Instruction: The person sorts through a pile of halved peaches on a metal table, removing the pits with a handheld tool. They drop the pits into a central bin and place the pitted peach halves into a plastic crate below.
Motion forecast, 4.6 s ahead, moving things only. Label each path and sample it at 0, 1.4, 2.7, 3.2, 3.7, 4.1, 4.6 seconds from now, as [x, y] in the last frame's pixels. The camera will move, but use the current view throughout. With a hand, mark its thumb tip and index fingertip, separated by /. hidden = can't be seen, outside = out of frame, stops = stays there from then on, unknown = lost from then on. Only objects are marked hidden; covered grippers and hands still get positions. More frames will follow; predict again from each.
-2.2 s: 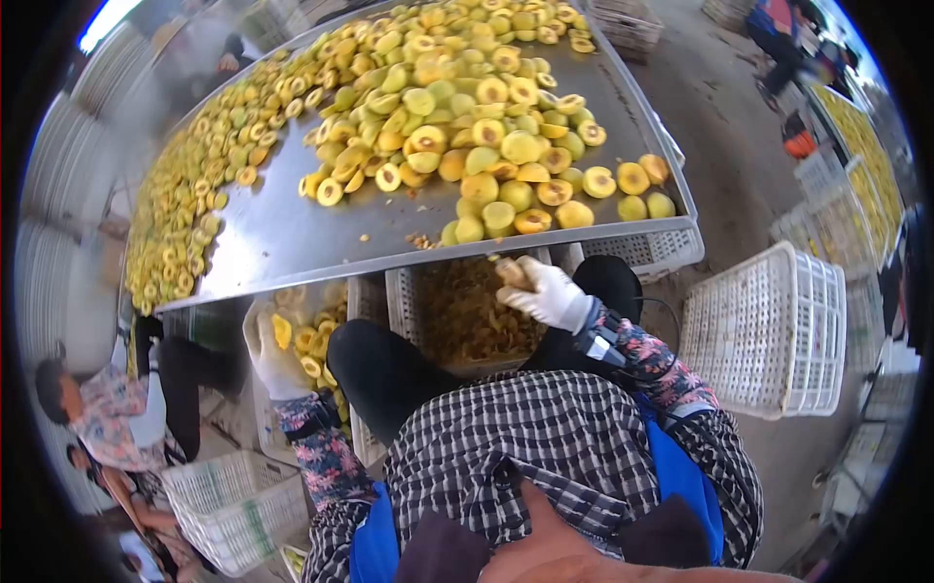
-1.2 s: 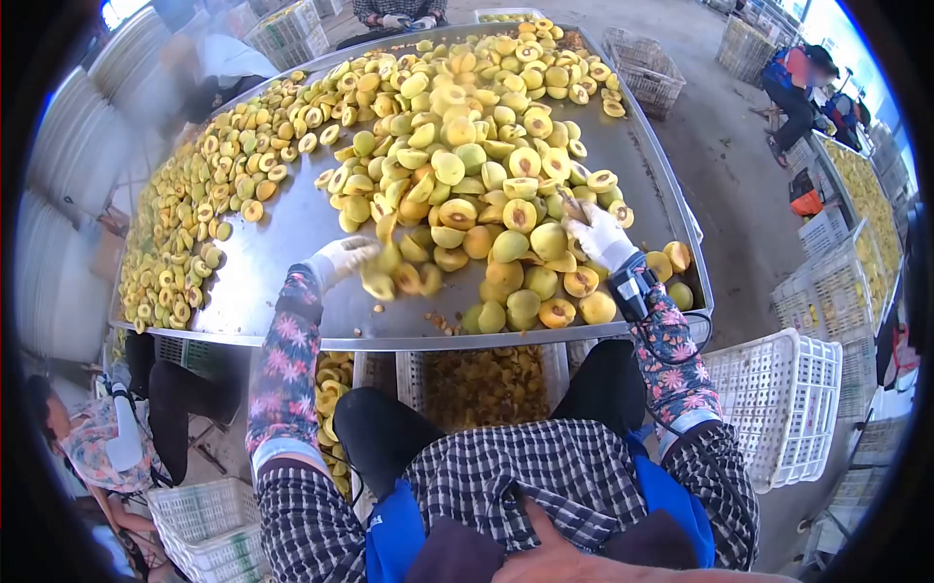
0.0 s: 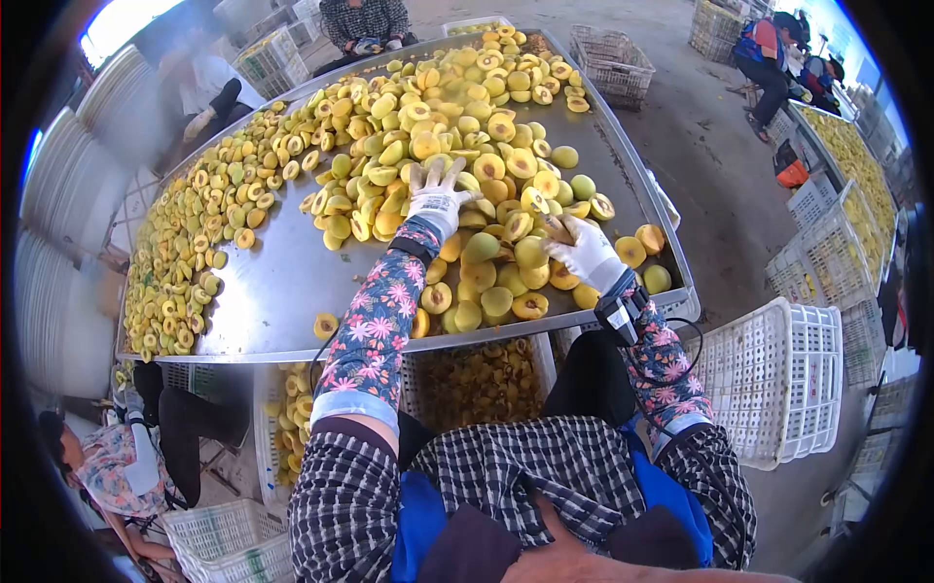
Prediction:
wooden-handled pitting tool: [558, 229] [475, 339] [500, 384] [513, 366] [518, 373] [489, 390] [484, 385]
ragged yellow peach half: hidden [451, 339] [468, 382] [458, 385] [453, 379] stops
left hand: [451, 208]/[476, 197] [427, 341]/[451, 304] [491, 399]/[453, 348] [480, 401]/[466, 362] [472, 395]/[453, 355] [432, 375]/[453, 356] [422, 347]/[441, 347]
right hand: [548, 247]/[551, 225] [462, 361]/[462, 326] [509, 397]/[507, 372] [527, 385]/[526, 357] [525, 389]/[526, 367] [500, 403]/[494, 381] [492, 395]/[489, 377]

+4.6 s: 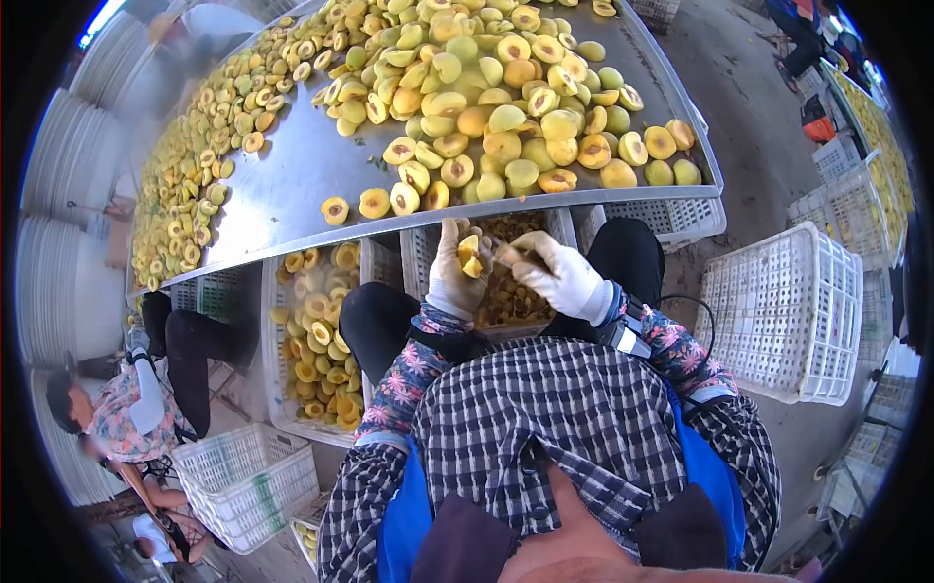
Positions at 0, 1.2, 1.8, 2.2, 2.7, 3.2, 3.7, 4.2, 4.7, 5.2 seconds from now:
wooden-handled pitting tool: [509, 257] [491, 274] [527, 289] [527, 284] [515, 261] [482, 206] [483, 214] [481, 226] [522, 208] [496, 219]
yellow peach half: hidden hidden hidden hidden [392, 156] [453, 194] [460, 199] [460, 207] [476, 204] [465, 213]
left hand: [441, 220]/[461, 222] [427, 223]/[476, 234] [293, 276]/[275, 269] [420, 188]/[418, 145] [400, 157]/[384, 147] [411, 183]/[443, 160] [419, 189]/[451, 173] [423, 200]/[449, 176] [447, 194]/[469, 178] [417, 187]/[459, 178]
right hand: [518, 267]/[514, 249] [496, 280]/[493, 267] [539, 296]/[534, 286] [530, 292]/[521, 281] [526, 271]/[518, 267] [487, 228]/[496, 200] [487, 242]/[495, 210] [486, 250]/[486, 228] [519, 238]/[523, 213] [500, 242]/[508, 218]

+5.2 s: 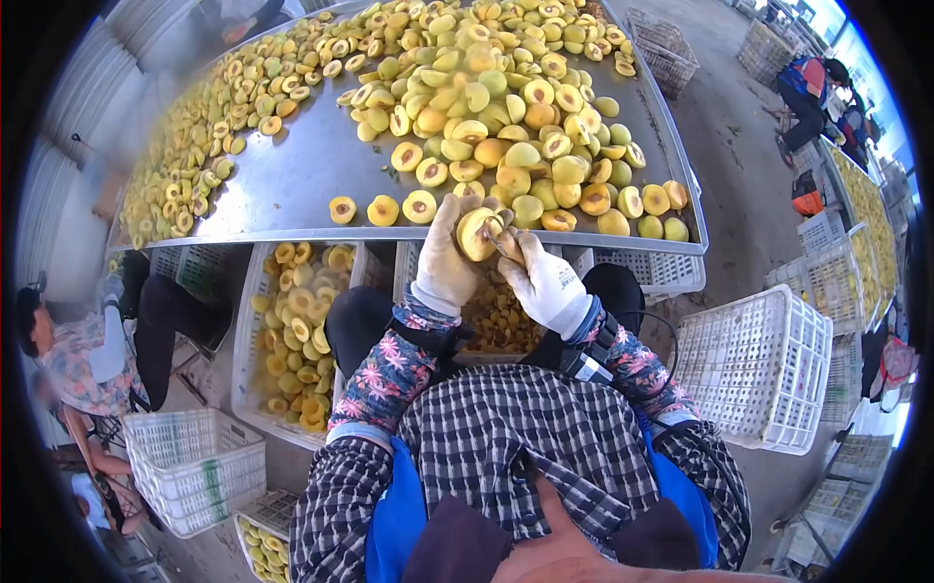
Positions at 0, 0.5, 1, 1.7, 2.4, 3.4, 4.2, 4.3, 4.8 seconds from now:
wooden-handled pitting tool: [505, 243] [493, 264] [491, 273] [495, 278] [489, 286] [509, 274] [487, 251] [487, 252] [488, 269]
yellow peach half: [479, 233] [483, 240] [485, 253] [484, 258] [484, 267] hidden hidden hidden hidden
yellow peach half: [419, 207] [419, 207] [419, 207] [419, 207] [419, 207] [428, 195] [473, 229] [475, 230] [478, 247]
left hand: [440, 201]/[478, 200] [470, 204]/[485, 212] [479, 218]/[495, 233] [475, 228]/[495, 234] [460, 239]/[485, 241] [434, 187]/[431, 176] [435, 204]/[468, 202] [443, 206]/[470, 203] [469, 215]/[484, 231]
right hand: [506, 265]/[515, 244] [493, 287]/[498, 272] [499, 275]/[496, 302] [502, 277]/[495, 302] [506, 292]/[497, 320] [516, 296]/[511, 279] [488, 275]/[495, 248] [490, 272]/[494, 248] [489, 284]/[485, 277]

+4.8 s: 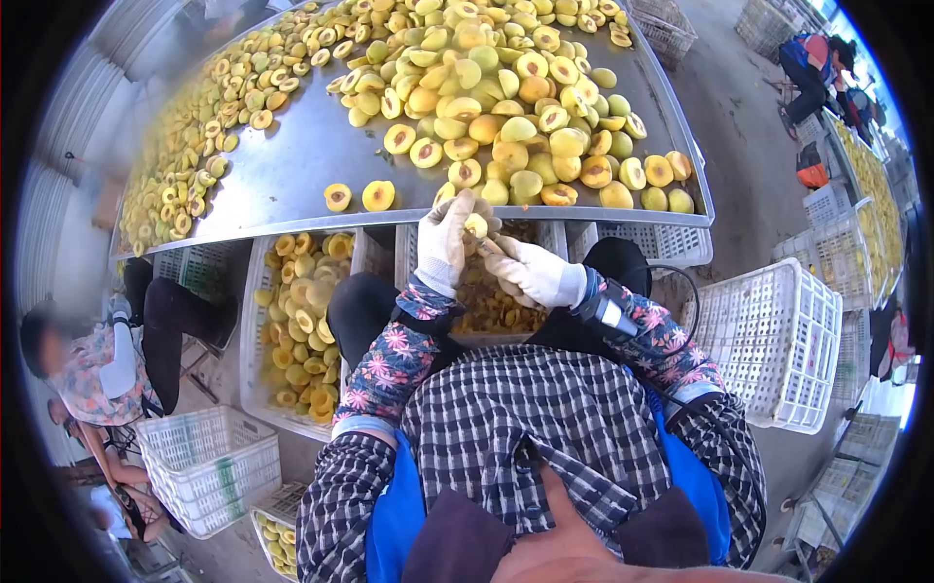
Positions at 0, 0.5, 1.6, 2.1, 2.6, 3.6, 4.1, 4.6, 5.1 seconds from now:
wooden-handled pitting tool: [487, 248] [487, 246] [502, 273] [516, 299] [512, 295] [488, 242] [521, 277] [513, 284] [485, 216]
yellow peach half: [445, 194] [445, 194] [445, 194] [445, 194] [451, 192] [482, 215] hidden hidden hidden
golden peach half: [378, 195] [378, 195] [378, 195] [378, 195] [378, 195] [378, 195] [378, 195] [384, 194] [464, 194]
left hand: [463, 193]/[480, 209] [456, 188]/[479, 195] [442, 213]/[476, 212] [322, 241]/[306, 224] [457, 203]/[443, 178] [457, 181]/[483, 192] [443, 210]/[444, 212] [382, 191]/[372, 175] [441, 173]/[462, 160]
right hand: [489, 263]/[485, 256] [495, 242]/[490, 276] [519, 267]/[506, 296] [526, 306]/[512, 303] [524, 309]/[513, 305] [492, 249]/[480, 256] [529, 290]/[523, 294] [520, 302]/[506, 273] [493, 239]/[491, 214]

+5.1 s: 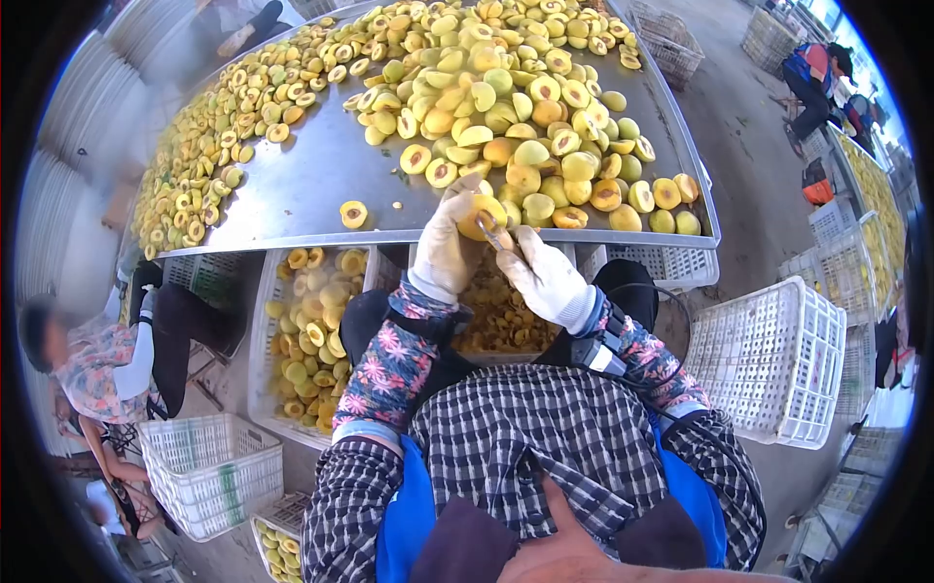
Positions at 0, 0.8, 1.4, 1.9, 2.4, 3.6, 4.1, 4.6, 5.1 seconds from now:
wooden-handled pitting tool: [499, 239] [503, 271] [504, 261] [505, 265] [542, 322] [488, 230] [485, 255] [487, 266] [487, 294]
golden peach half: [480, 217] [485, 230] [496, 235] [506, 241] [369, 268] hidden hidden hidden hidden
yellow peach half with red pit: [353, 214] [353, 214] [353, 214] [353, 214] [353, 214] [466, 212] [478, 229] [483, 247] [392, 257]
left hand: [458, 196]/[478, 183] [446, 199]/[483, 195] [459, 207]/[489, 210] [471, 210]/[501, 220] [348, 249]/[364, 240] [425, 189]/[463, 185] [448, 198]/[477, 208] [456, 204]/[482, 228] [367, 225]/[384, 234]
right hand: [507, 261]/[505, 237] [515, 279]/[502, 308] [509, 280]/[514, 263] [515, 269]/[503, 295] [549, 332]/[538, 317] [489, 257]/[499, 231] [488, 275]/[486, 242] [503, 266]/[496, 299] [504, 308]/[490, 327]

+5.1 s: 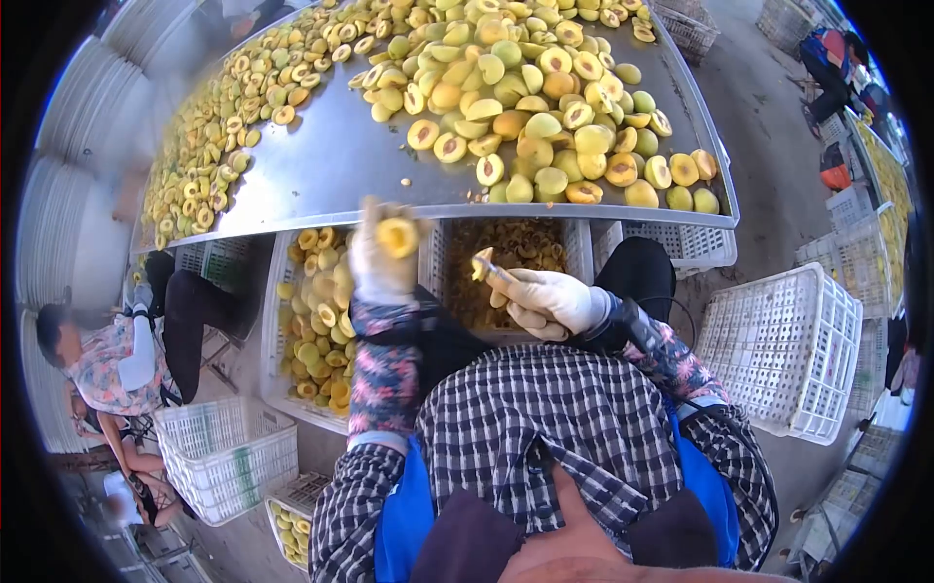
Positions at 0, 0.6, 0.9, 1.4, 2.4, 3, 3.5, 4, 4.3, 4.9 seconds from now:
wooden-handled pitting tool: [496, 273] [530, 288] [537, 271] [509, 212] [507, 263] [538, 293] [542, 250] [511, 196] stops
yellow peach half: [450, 147] [450, 147] [473, 161] [485, 191] [500, 226] hidden hidden hidden hidden hidden
yellow peach half: hidden hidden hidden hidden [487, 157] [487, 157] [470, 137] [487, 172] [491, 177] [497, 184]
left hand: [371, 204]/[389, 212] [480, 180]/[496, 150] [479, 170]/[465, 153] [451, 169]/[482, 158] [472, 175]/[494, 206] [474, 151]/[467, 141] [473, 127]/[479, 125] [434, 159]/[480, 143] [451, 164]/[488, 149] [459, 160]/[493, 147]
right hand: [513, 288]/[500, 307] [538, 308]/[531, 277] [545, 293]/[537, 268] [511, 236]/[517, 211] [524, 263]/[510, 293] [547, 317]/[538, 286] [543, 275]/[538, 256] [510, 224]/[520, 196] [516, 225]/[521, 197] [517, 228]/[525, 214]

